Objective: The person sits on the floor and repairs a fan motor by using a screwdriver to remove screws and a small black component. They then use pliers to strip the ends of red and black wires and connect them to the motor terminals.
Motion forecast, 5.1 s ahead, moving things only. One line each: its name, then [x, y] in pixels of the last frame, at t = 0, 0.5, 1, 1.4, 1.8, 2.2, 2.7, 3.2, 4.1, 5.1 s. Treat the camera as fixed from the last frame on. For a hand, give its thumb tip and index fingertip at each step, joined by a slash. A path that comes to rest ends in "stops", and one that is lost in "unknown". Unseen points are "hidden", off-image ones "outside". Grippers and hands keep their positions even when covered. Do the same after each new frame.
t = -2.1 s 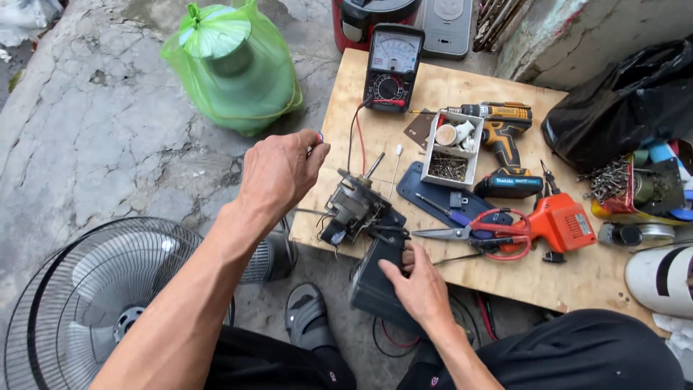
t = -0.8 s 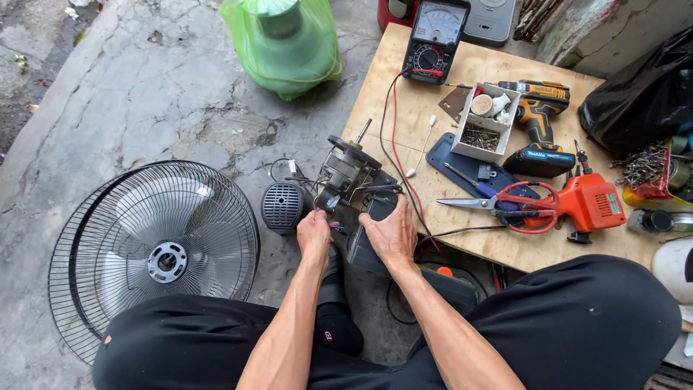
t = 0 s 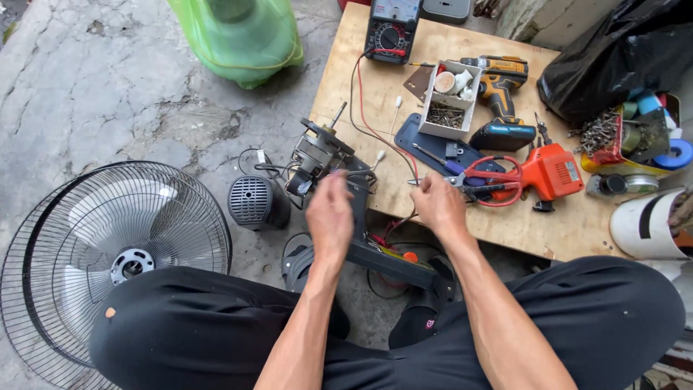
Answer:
red multimeter probe: hidden [397, 178] [444, 210] outside [593, 142] [455, 168] [445, 171] [431, 164] [439, 177] [444, 193]
black multimeter probe: hidden hidden [437, 222] outside [549, 112] [411, 141] [409, 141] [402, 138] [416, 144] [405, 172]
small black capacitor with wires: [454, 181] [414, 196] [369, 199] [365, 203] hidden hidden hidden hidden hidden hidden
left hand: [339, 182]/[345, 171] [396, 147]/[411, 152] [343, 136]/[358, 147] [358, 135]/[369, 157] [362, 155]/[372, 176] [368, 136]/[377, 136] [376, 142]/[377, 140] [375, 139]/[385, 129] [404, 157]/[400, 149] [387, 154]/[383, 148]
right hand: [411, 195]/[418, 199] [455, 157]/[427, 192] [509, 149]/[488, 145] outside [570, 138]/[560, 139] [430, 161]/[424, 160] [418, 163]/[415, 157] [403, 157]/[402, 156] [413, 166]/[410, 169] [418, 187]/[410, 181]

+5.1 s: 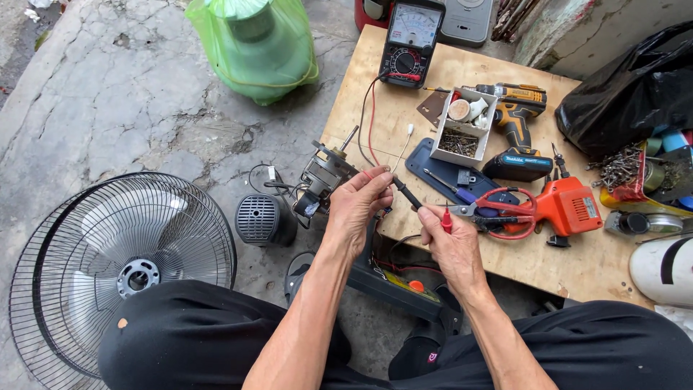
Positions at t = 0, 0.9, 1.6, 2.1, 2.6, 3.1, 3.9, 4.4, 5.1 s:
red multimeter probe: [446, 220] [431, 236] [429, 232] [422, 231] [420, 233] [422, 233] [416, 226] [429, 224] [431, 226]
black multimeter probe: [408, 195] [393, 209] hidden hidden hidden hidden [398, 195] [439, 197] [439, 199]
left hand: [391, 177]/[387, 170] [414, 205]/[413, 202] [412, 206]/[412, 200] [401, 206]/[408, 199] [396, 208]/[404, 201] [400, 207]/[406, 199] [389, 183]/[386, 178] [406, 191]/[397, 183] [409, 196]/[403, 187]
right hand: [421, 211]/[413, 204] [412, 204]/[409, 179] [411, 203]/[405, 189] [407, 206]/[399, 190] [405, 208]/[397, 191] [406, 205]/[397, 190] [412, 207]/[407, 191] [416, 197]/[421, 198] [417, 201]/[425, 202]

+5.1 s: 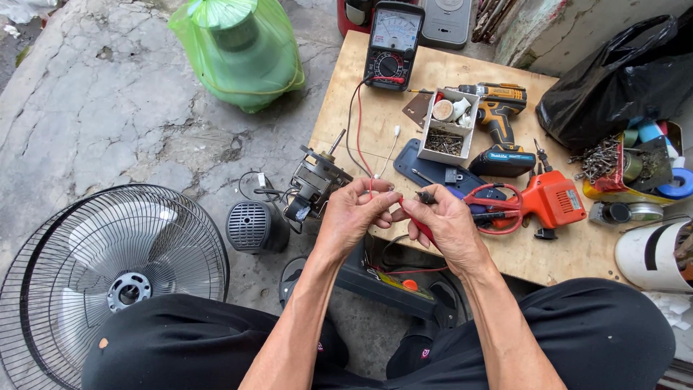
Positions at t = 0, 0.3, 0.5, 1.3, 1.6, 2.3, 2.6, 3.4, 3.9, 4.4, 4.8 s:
red multimeter probe: [420, 225] [418, 225] [415, 223] [375, 196] [379, 199] [377, 193] [377, 196] [377, 199] [376, 200] [376, 199] [396, 203]
black multimeter probe: [427, 198] [427, 198] [421, 197] [415, 217] [410, 230] [404, 223] [404, 222] [405, 224] [404, 223] [404, 222] [413, 221]
left hand: [397, 197]/[391, 188] [397, 194]/[392, 188] [392, 192]/[387, 188] [392, 195]/[394, 189] [390, 200]/[392, 196] [387, 196]/[391, 190] [385, 198]/[390, 189] [382, 199]/[390, 190] [382, 199]/[390, 188] [380, 198]/[390, 189] [382, 192]/[378, 188]
right hand: [405, 201]/[413, 201] [406, 202]/[411, 204] [403, 196]/[405, 198] [409, 187]/[391, 178] [396, 198]/[385, 181] [392, 194]/[383, 180] [393, 194]/[383, 182] [394, 195]/[383, 185] [393, 195]/[383, 185] [394, 195]/[383, 185] [378, 230]/[384, 199]

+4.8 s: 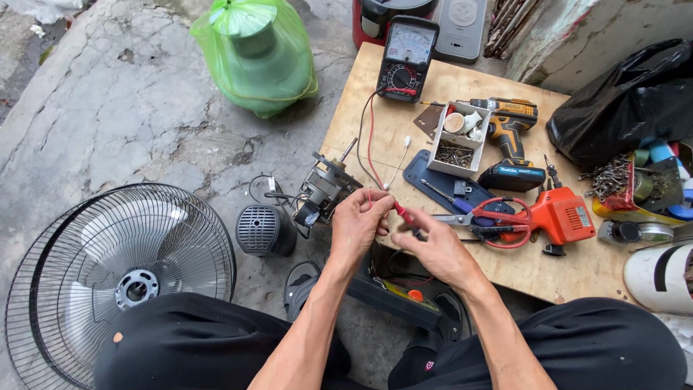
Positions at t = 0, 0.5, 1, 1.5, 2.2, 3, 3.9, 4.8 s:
black multimeter probe: [419, 232] [450, 228] stops
small black capacitor with wires: hidden [386, 231] [377, 226] [393, 241] [408, 230] hidden hidden hidden
left hand: [393, 202]/[388, 198] [377, 192]/[382, 198] [360, 187]/[363, 190] [310, 200]/[324, 203] [368, 197]/[369, 199] [414, 166]/[417, 178] [477, 205]/[476, 197] [424, 191]/[424, 194]
right hand: [388, 240]/[394, 209] [393, 210]/[385, 203] [377, 232]/[372, 234] [391, 211]/[383, 212] [396, 224]/[400, 231] [458, 211]/[457, 223] [477, 221]/[478, 224] [443, 244]/[447, 243]

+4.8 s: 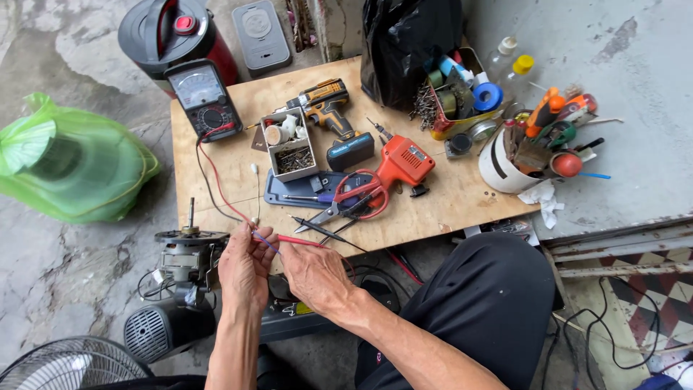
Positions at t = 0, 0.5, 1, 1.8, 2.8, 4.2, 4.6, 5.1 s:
small black capacitor with wires: hidden [296, 246] [364, 209] hidden hidden [271, 231] stops
red-handled scissors: [349, 202] [349, 202] [349, 202] [360, 201] [334, 185] [334, 192] stops
orange soldering gun: [403, 163] [403, 163] [403, 163] [399, 159] [420, 177] [414, 183] stops
yellow-handled pliers: [381, 131] [381, 131] [381, 131] [381, 131] [381, 131] [319, 136] [158, 297] [171, 277]
dark blue plastic cover plate: [306, 191] [306, 191] [306, 191] [306, 191] [315, 194] [332, 188] stops
blue-handled screwdriver: [324, 198] [324, 198] [324, 198] [324, 198] [351, 204] stops
left hand: [246, 226]/[254, 225] [262, 232]/[269, 228] [357, 213]/[353, 204] [360, 213]/[347, 197] [333, 206]/[313, 189] [179, 318]/[180, 305] [164, 319]/[150, 313] [133, 306]/[127, 302]
right hand: [286, 262]/[288, 259] [319, 226]/[315, 221] [423, 195]/[438, 190] [399, 170]/[404, 169] [423, 193]/[445, 164] [287, 143]/[286, 110] [136, 337]/[150, 337] [154, 298]/[170, 285]

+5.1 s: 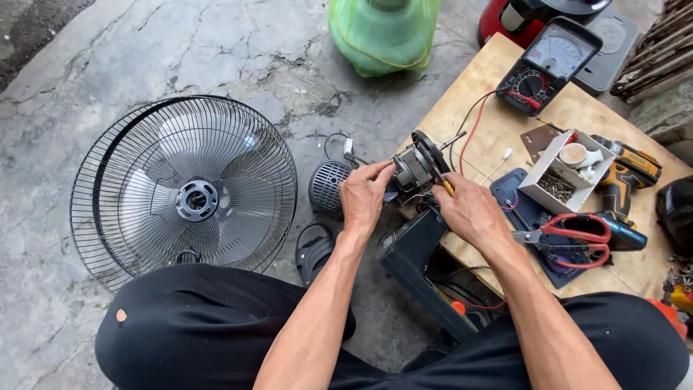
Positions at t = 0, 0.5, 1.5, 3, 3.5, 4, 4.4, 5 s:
yellow-handled pliers: [441, 180] [436, 179] [422, 179] stops
left hand: [393, 168]/[392, 160] [409, 158]/[406, 151] [400, 160]/[398, 155] stops
right hand: [435, 187]/[437, 185] [432, 188]/[449, 174] [417, 189]/[436, 176] [409, 192]/[431, 175] stops

